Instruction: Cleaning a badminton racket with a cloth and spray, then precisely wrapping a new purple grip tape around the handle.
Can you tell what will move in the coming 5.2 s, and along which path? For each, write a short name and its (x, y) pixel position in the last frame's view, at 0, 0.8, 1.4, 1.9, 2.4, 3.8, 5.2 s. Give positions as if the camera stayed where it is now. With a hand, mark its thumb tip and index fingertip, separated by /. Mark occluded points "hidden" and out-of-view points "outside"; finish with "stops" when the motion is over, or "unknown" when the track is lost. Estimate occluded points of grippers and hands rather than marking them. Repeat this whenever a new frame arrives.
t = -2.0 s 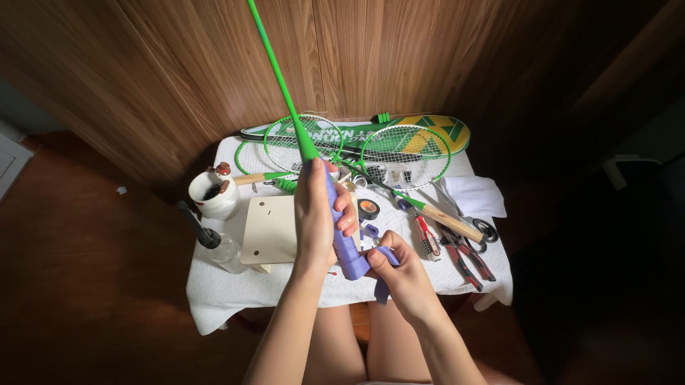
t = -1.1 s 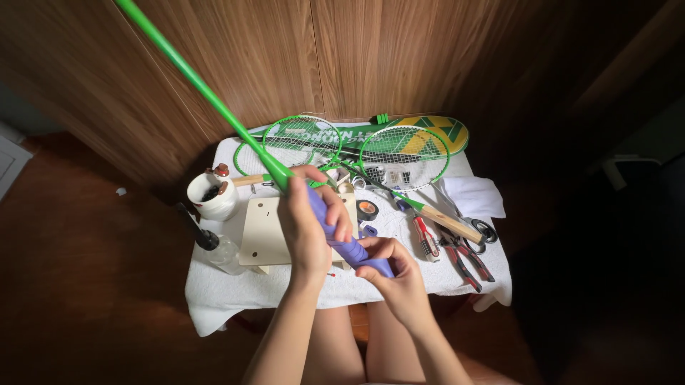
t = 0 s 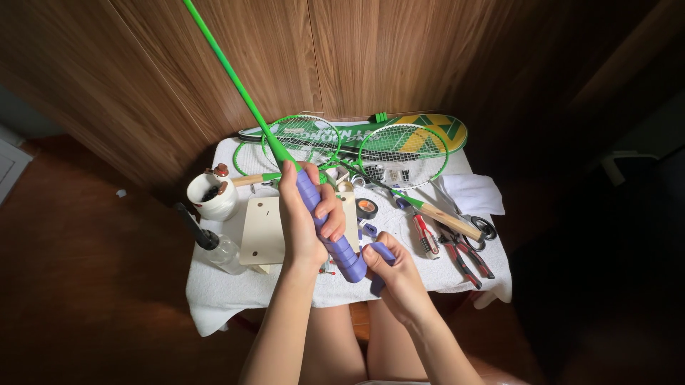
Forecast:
green badminton racket: (281, 153) (259, 168) (263, 161) (256, 170) (263, 168) (268, 199) (260, 199)
purple grip tape: (349, 261) (351, 249) (348, 262) (347, 264) (354, 248) (355, 243) (352, 250)
left hand: (281, 163)/(312, 182) (279, 169)/(313, 181) (271, 167)/(306, 190) (261, 176)/(299, 199) (276, 172)/(318, 168) (233, 179)/(266, 162) (220, 182)/(246, 158)
right hand: (367, 250)/(375, 259) (373, 255)/(383, 257) (374, 250)/(381, 258) (369, 255)/(361, 247) (370, 258)/(368, 247) (392, 250)/(384, 247) (368, 279)/(390, 256)

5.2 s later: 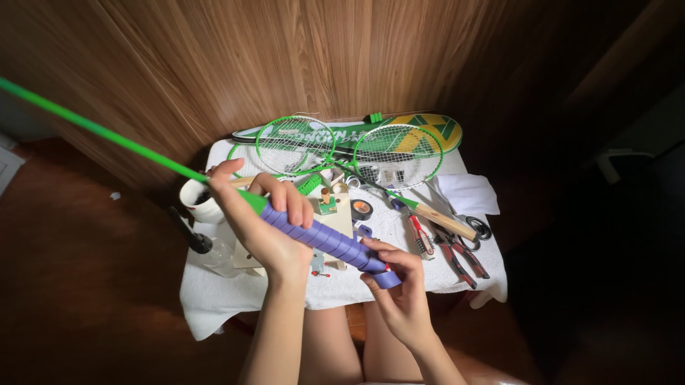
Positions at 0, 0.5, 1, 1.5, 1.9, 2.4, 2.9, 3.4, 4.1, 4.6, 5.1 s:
green badminton racket: (253, 201) (254, 204) (251, 209) (262, 207) (274, 202) (261, 195) (261, 190) (271, 196) (272, 202) (283, 204) (279, 207)
purple grip tape: (348, 250) (340, 252) (337, 257) (341, 260) (343, 243) (342, 243) (340, 225) (354, 247) (351, 252) (354, 253) (340, 237)
left hand: (211, 184)/(238, 160) (209, 187)/(247, 160) (205, 194)/(243, 164) (221, 191)/(260, 170) (223, 186)/(256, 149) (221, 183)/(258, 164) (222, 181)/(252, 162) (237, 178)/(263, 170) (245, 187)/(269, 184) (254, 191)/(280, 184) (251, 196)/(273, 191)
right hand: (364, 279)/(385, 256) (375, 263)/(372, 251) (368, 260)/(359, 254) (374, 256)/(375, 261) (376, 260)/(376, 263) (384, 252)/(380, 252) (385, 265)/(383, 265) (419, 225)/(425, 197) (400, 282)/(401, 263) (405, 251)/(375, 236) (402, 298)/(397, 293)

